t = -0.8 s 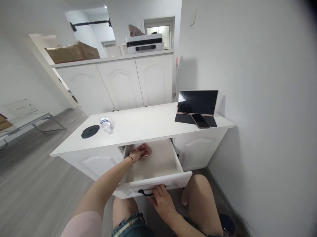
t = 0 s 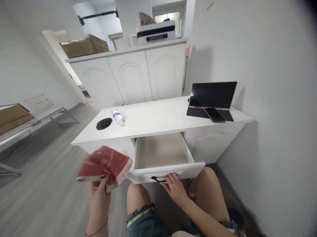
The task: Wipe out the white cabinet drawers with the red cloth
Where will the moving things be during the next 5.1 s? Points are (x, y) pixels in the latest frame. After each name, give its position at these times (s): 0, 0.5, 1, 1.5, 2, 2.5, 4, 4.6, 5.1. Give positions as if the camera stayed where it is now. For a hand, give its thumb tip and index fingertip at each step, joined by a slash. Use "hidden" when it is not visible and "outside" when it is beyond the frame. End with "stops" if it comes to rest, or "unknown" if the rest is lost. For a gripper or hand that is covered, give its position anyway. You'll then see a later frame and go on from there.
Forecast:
red cloth: (105, 167) (115, 188) (137, 177) (154, 168) (182, 168) (188, 170) (144, 180) (150, 171) (170, 170)
left hand: (110, 174)/(105, 174) (115, 192)/(114, 191) unknown
right hand: (163, 183)/(164, 182) (162, 175)/(162, 173) (162, 176)/(162, 175) (171, 182)/(164, 173) (207, 177)/(204, 168) (197, 156)/(193, 148) (189, 159)/(189, 158) (190, 158)/(190, 158) (192, 157)/(190, 158)

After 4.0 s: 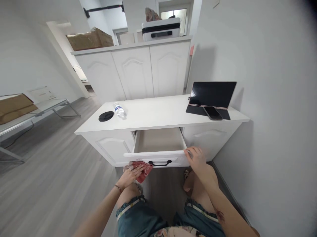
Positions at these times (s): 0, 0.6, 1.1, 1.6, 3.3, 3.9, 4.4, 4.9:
red cloth: (141, 170) (148, 162) (167, 162) (179, 162) hidden hidden (154, 198) (162, 215)
white drawer with black handle: (160, 148) (160, 148) (159, 148) (159, 148) (159, 144) (158, 137) stops
left hand: (138, 174)/(145, 170) (146, 168)/(150, 162) (164, 169)/(169, 163) (176, 170)/(182, 166) unknown
right hand: (185, 151)/(185, 151) (185, 150)/(185, 151) (188, 150)/(186, 151) (192, 149)/(187, 150) (158, 152)/(155, 151) (157, 141)/(155, 140) (159, 153)/(156, 148) (170, 190)/(168, 187)

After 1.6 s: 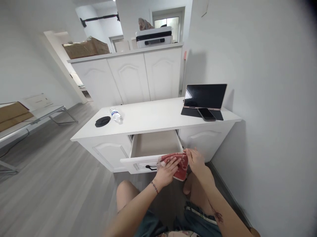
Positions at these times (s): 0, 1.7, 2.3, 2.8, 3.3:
red cloth: (176, 165) hidden hidden (152, 203) (160, 220)
white drawer with black handle: (156, 151) (156, 147) (155, 140) stops
right hand: (187, 151)/(182, 152) (155, 156)/(152, 155) (154, 144)/(152, 143) (157, 156)/(153, 151) (169, 194)/(167, 191)

